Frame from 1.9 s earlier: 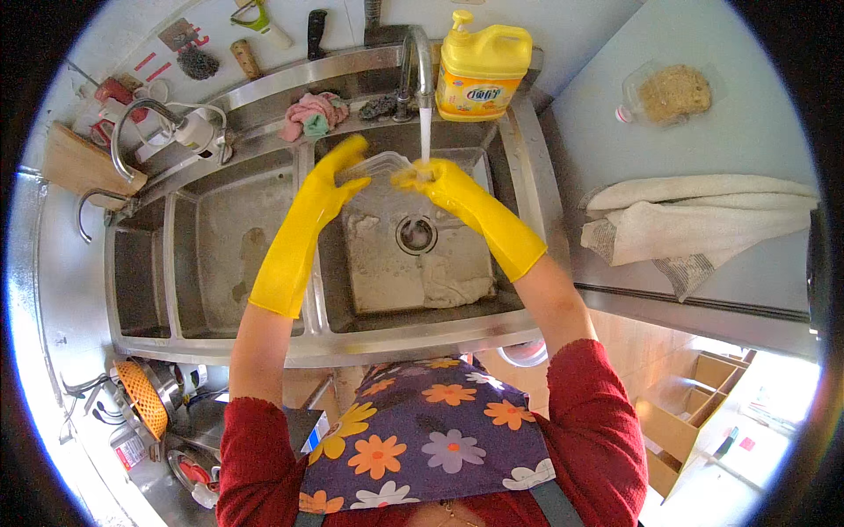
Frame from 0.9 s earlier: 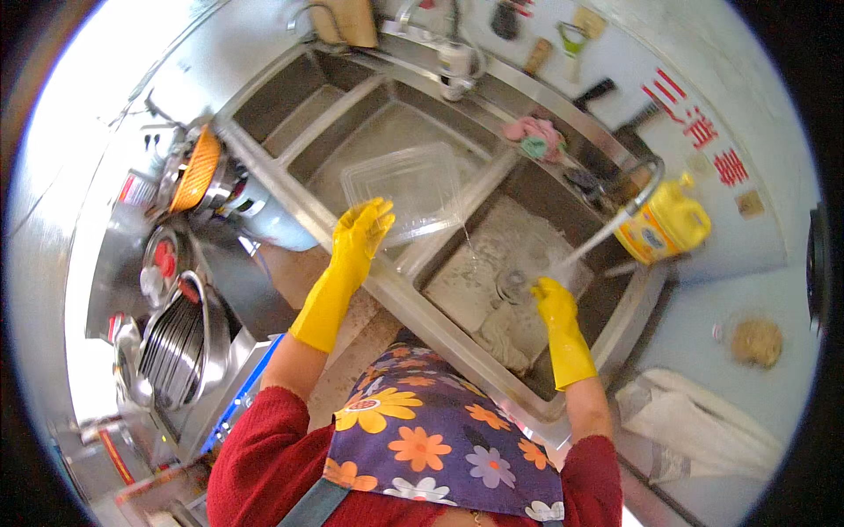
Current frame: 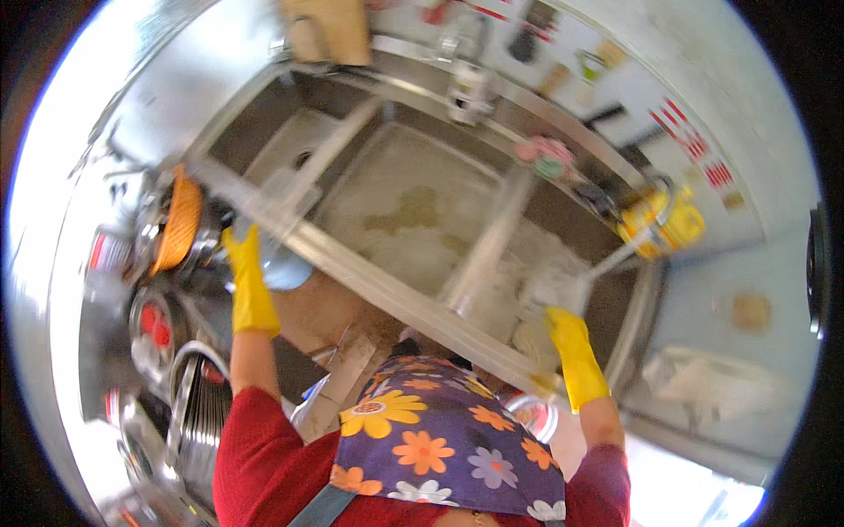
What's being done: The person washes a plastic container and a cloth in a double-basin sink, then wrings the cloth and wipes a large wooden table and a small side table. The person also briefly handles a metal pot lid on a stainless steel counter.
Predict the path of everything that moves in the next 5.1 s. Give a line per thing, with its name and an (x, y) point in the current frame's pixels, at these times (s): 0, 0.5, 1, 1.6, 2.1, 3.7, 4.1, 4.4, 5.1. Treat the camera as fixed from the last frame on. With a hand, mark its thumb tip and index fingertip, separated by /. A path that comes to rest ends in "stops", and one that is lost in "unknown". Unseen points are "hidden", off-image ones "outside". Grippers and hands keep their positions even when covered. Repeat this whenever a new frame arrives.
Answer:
clear plastic container: (557, 282) (554, 292) (575, 297) (553, 243) (531, 275) (533, 286) (528, 283) (542, 287) (530, 290)
white dishcloth: (533, 339) (533, 339) (533, 339) (533, 339) (533, 339) (505, 280) (522, 291) (522, 292) (523, 269)
left hand: (253, 223)/(228, 226) (439, 227)/(445, 209) (576, 264)/(590, 255) (552, 277)/(574, 267) (525, 260)/(549, 235) (517, 277)/(521, 253) (512, 276)/(525, 253) (519, 284)/(541, 261) (511, 276)/(516, 253)
right hand: (549, 316)/(551, 309) (560, 323)/(553, 310) (559, 328)/(560, 319) (560, 261)/(565, 252) (538, 295)/(549, 281) (505, 270)/(498, 264) (526, 299)/(526, 297) (519, 296)/(524, 289) (525, 265)/(520, 261)

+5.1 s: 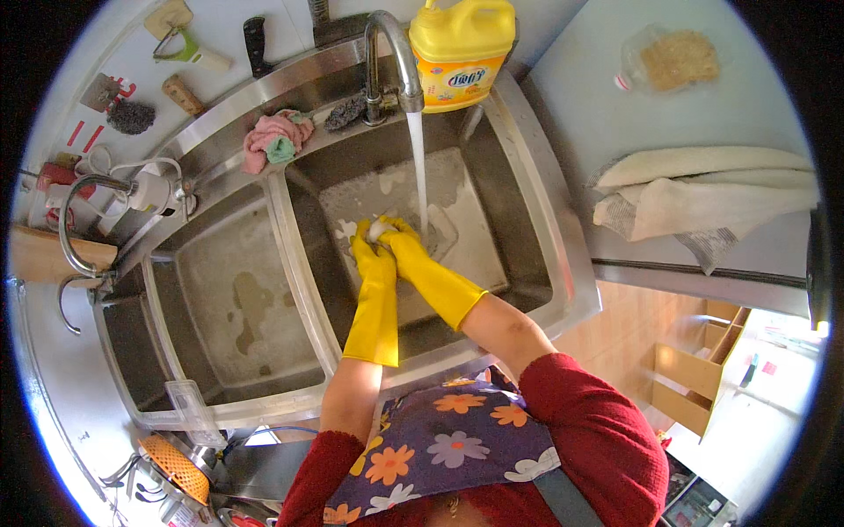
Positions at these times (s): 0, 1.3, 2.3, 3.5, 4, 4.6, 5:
clear plastic container: (411, 235) (401, 239) (388, 238) (403, 247) (417, 296) (374, 240) (395, 244)
white dishcloth: (381, 232) (408, 249) (452, 264) (397, 217) (426, 250) (452, 254) (437, 252)
left hand: (383, 243)/(367, 220) (376, 245)/(369, 226) (387, 286)/(386, 249) (400, 224)/(405, 226) (376, 266)/(395, 272) (317, 228)/(341, 227) (379, 268)/(393, 265)
right hand: (381, 225)/(376, 224) (403, 254)/(406, 250) (470, 264)/(457, 261) (403, 231)/(403, 205) (410, 223)/(398, 238) (466, 228)/(452, 237) (445, 227)/(436, 232)

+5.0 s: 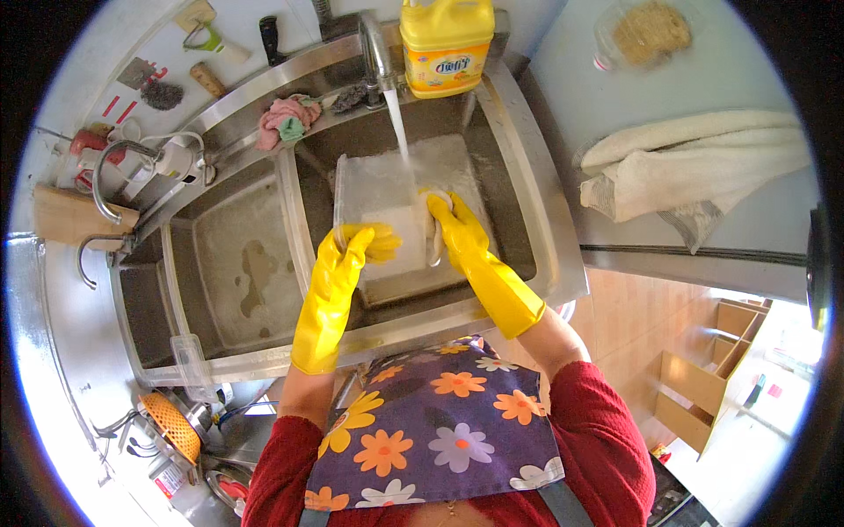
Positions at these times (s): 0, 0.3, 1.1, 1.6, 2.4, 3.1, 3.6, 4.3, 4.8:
clear plastic lid: (193, 366) (193, 366) (193, 366) (193, 366) (193, 366) (193, 366) (150, 317) (469, 239) (591, 313)
clear plastic container: (382, 211) (354, 191) (386, 170) (425, 221) (373, 250) (507, 160) (476, 197) (669, 329) (647, 393)
left hand: (365, 231)/(380, 231) (379, 255)/(380, 244) (299, 239)/(280, 212) (396, 239)/(396, 235) (376, 293)/(390, 287) (207, 304)/(196, 301) (151, 350)/(153, 341) (397, 254)/(395, 242) (585, 318)/(585, 315)
right hand: (433, 200)/(426, 207) (432, 190)/(419, 188) (422, 169)/(421, 151) (436, 169)/(446, 168) (384, 63)/(379, 75) (452, 157)/(439, 167) (475, 201)/(477, 199) (668, 349)/(659, 335) (647, 426)/(638, 409)

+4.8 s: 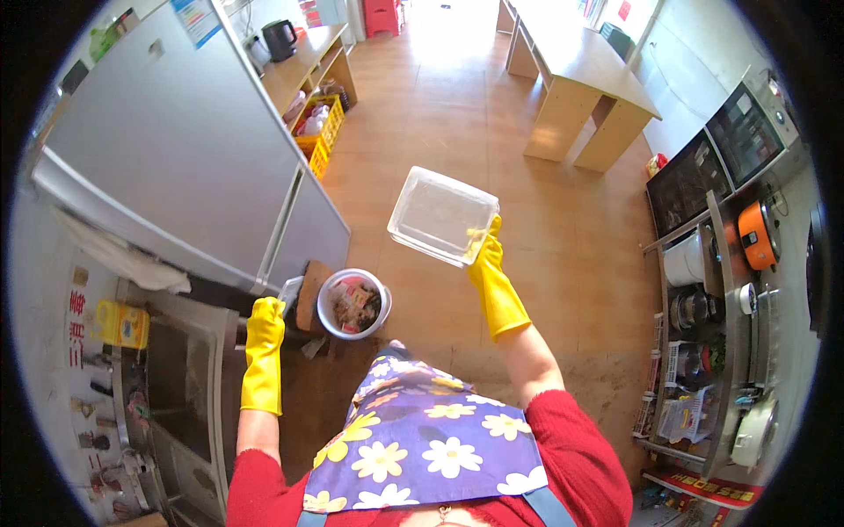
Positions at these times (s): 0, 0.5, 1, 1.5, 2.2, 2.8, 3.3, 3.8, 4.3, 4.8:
clear plastic lid: (289, 292) (326, 193) (394, 106) (317, 108) (246, 136) (310, 178) hidden hidden hidden hidden
clear plastic container: (443, 216) (476, 149) (424, 103) (338, 90) (252, 118) (220, 136) hidden hidden hidden hidden
left hand: (279, 305)/(276, 305) (306, 184)/(307, 190) (380, 90)/(376, 95) (298, 106)/(301, 110) (242, 132)/(228, 143) (313, 158)/(296, 161) (417, 202)/(419, 223) (503, 270)/(502, 271) (534, 332)/(531, 326) (488, 470)/(480, 469)
right hand: (497, 217)/(471, 229) (481, 178)/(473, 172) (441, 127)/(438, 125) (361, 95)/(354, 100) (276, 119)/(271, 121) (235, 142)/(226, 142) (325, 166)/(323, 173) (353, 217)/(351, 217) (357, 368)/(359, 375) (189, 400)/(192, 408)

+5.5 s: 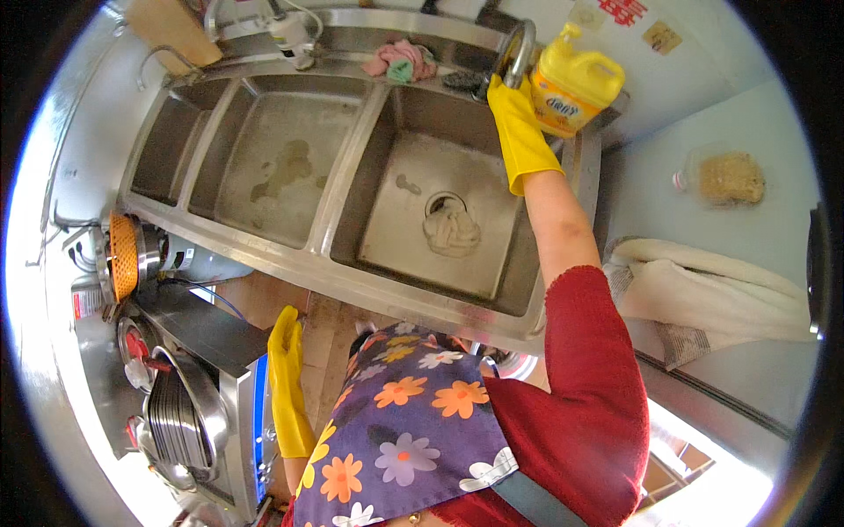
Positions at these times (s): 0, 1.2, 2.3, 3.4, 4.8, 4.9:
white dishcloth: (451, 229) (470, 180) (458, 159) (457, 171) (473, 188) (475, 185)
left hand: (296, 329)/(288, 313) (473, 191)/(487, 163) (435, 144)/(436, 137) (452, 149)/(469, 160) (488, 174)/(492, 153) (505, 160)/(506, 151)
right hand: (494, 77)/(507, 74) (472, 180)/(470, 171) (472, 131)/(466, 136) (474, 149)/(470, 136) (519, 157)/(522, 149) (510, 174)/(521, 165)

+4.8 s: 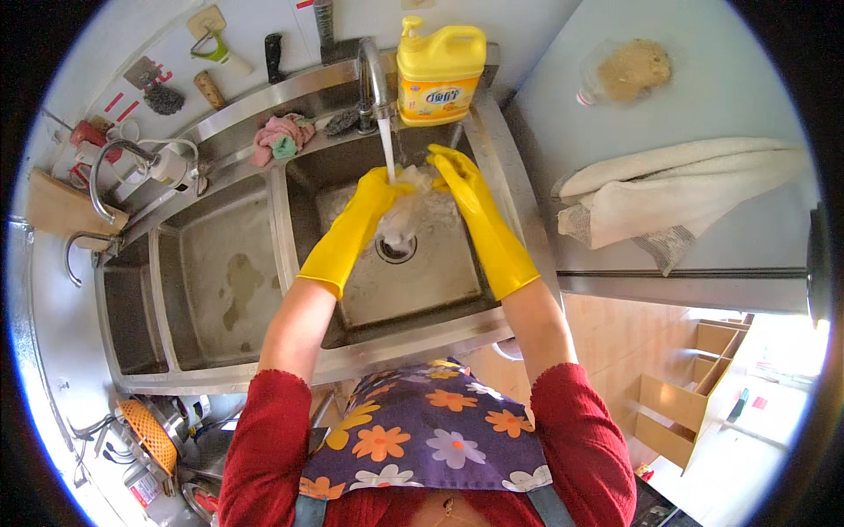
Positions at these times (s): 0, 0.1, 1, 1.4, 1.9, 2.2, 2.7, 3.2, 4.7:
white dishcloth: (406, 211) (406, 207) (359, 203) (374, 202) (388, 216) (390, 194) (420, 182) (383, 203) (388, 191)
left hand: (411, 192)/(405, 170) (419, 172)/(415, 162) (305, 182)/(304, 175) (343, 193)/(337, 185) (366, 147)/(373, 149) (384, 162)/(404, 162) (433, 190)/(422, 173) (351, 187)/(360, 182) (403, 165)/(421, 173)
right hand: (429, 162)/(429, 152) (430, 182)/(436, 165) (400, 190)/(405, 174) (406, 177)/(407, 171) (382, 212)/(375, 198) (398, 172)/(388, 152) (454, 194)/(428, 207) (417, 150)/(388, 170) (369, 208)/(363, 204)

